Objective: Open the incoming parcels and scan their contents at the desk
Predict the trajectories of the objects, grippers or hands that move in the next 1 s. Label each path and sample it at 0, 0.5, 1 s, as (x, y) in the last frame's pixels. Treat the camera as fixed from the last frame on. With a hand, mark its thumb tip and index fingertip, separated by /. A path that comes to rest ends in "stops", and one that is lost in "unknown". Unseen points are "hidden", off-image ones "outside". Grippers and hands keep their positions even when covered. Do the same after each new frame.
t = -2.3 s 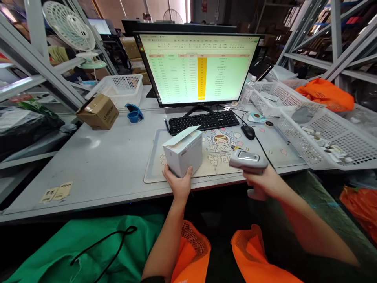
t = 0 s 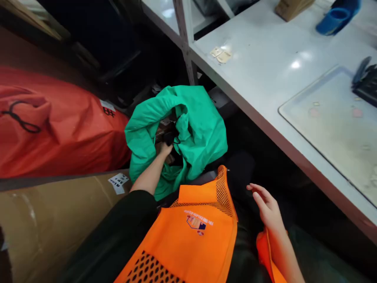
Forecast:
right hand: (253, 191)/(250, 186) (254, 194)/(255, 195) (242, 180)/(243, 180)

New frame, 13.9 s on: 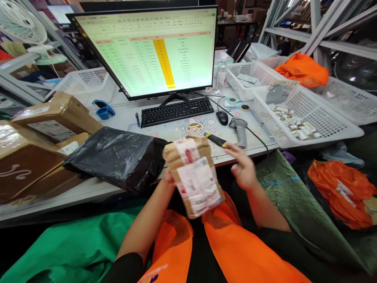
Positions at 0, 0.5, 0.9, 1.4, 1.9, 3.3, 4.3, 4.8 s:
grey barcode scanner: (240, 129) (248, 131) (250, 164) (243, 164) (244, 141) (211, 159) (190, 162) (232, 160)
small cardboard parcel with red-and-white tape: hidden (186, 150) (182, 141) (152, 159) (200, 151) (178, 140) (173, 145) (185, 153)
right hand: (231, 161)/(226, 145) (241, 136)/(243, 138) (246, 180)/(236, 165) (239, 180)/(231, 167) (238, 152)/(228, 141) (202, 176)/(207, 177) (188, 175)/(188, 147) (225, 179)/(220, 162)

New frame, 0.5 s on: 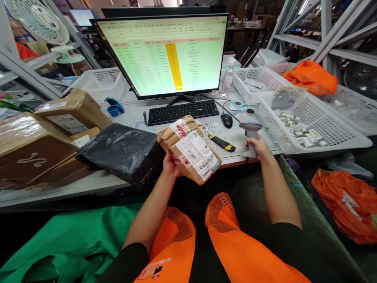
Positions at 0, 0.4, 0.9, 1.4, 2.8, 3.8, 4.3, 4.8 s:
grey barcode scanner: (252, 135) (251, 167) (245, 167) (247, 144) (216, 160) (194, 161) (237, 162) (235, 160)
small cardboard parcel with red-and-white tape: (189, 149) (186, 141) (156, 156) (202, 151) (182, 140) (177, 144) (188, 152) (189, 151)
left hand: (170, 147)/(184, 143) (171, 144)/(175, 140) (142, 160)/(145, 150) (180, 164)/(181, 153) (180, 138)/(163, 124) (180, 129)/(173, 128) (196, 135)/(185, 135) (192, 134)/(191, 125)
right hand: (244, 140)/(246, 142) (246, 183)/(238, 168) (240, 182)/(232, 169) (240, 154)/(230, 143) (204, 175)/(208, 177) (190, 173)/(191, 147) (226, 179)/(222, 163) (221, 178)/(217, 156)

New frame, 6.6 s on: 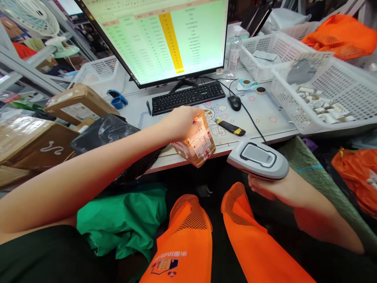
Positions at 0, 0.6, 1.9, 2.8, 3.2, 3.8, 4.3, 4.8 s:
grey barcode scanner: (258, 161) (257, 118) stops
small cardboard parcel with red-and-white tape: (196, 140) (181, 143) (188, 128) (186, 128) (186, 127) (186, 127) (180, 126) (181, 121)
black and yellow utility knife: (230, 127) (230, 127) (230, 127) (232, 127) (223, 144) (251, 130) (226, 134) (215, 133)
left hand: (197, 123)/(204, 120) (178, 131)/(179, 127) (169, 138)/(163, 127) (204, 143)/(190, 123) (201, 144)/(192, 125) (177, 139)/(177, 131) (202, 136)/(192, 126) (196, 137)/(186, 128)
right hand: (244, 175)/(234, 157) (251, 120)/(255, 122) (201, 146)/(217, 114) (231, 133)/(233, 130) (222, 152)/(222, 139) (249, 136)/(250, 131) (225, 140)/(224, 129) (217, 138)/(215, 127)

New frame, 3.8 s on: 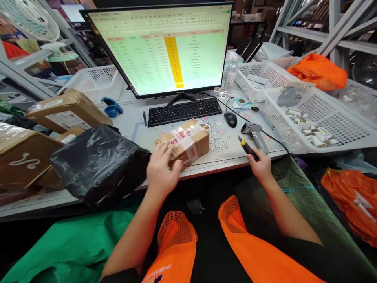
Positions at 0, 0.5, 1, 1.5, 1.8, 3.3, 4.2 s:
small cardboard parcel with red-and-white tape: (185, 143) (179, 141) (180, 137) (180, 139) (188, 140) (195, 140) (196, 140)
black and yellow utility knife: (248, 149) (224, 152) (213, 150) (238, 127) (218, 136) hidden (240, 143)
left hand: (174, 156)/(175, 147) (200, 152)/(191, 142) (194, 153)/(185, 144) (188, 154)/(178, 139) (186, 149)/(181, 146) (194, 152)/(193, 153) (192, 134)/(196, 125)
right hand: (246, 154)/(247, 149) (224, 158)/(222, 146) (215, 155)/(213, 144) (235, 132)/(236, 127) (221, 141)/(217, 132) unknown

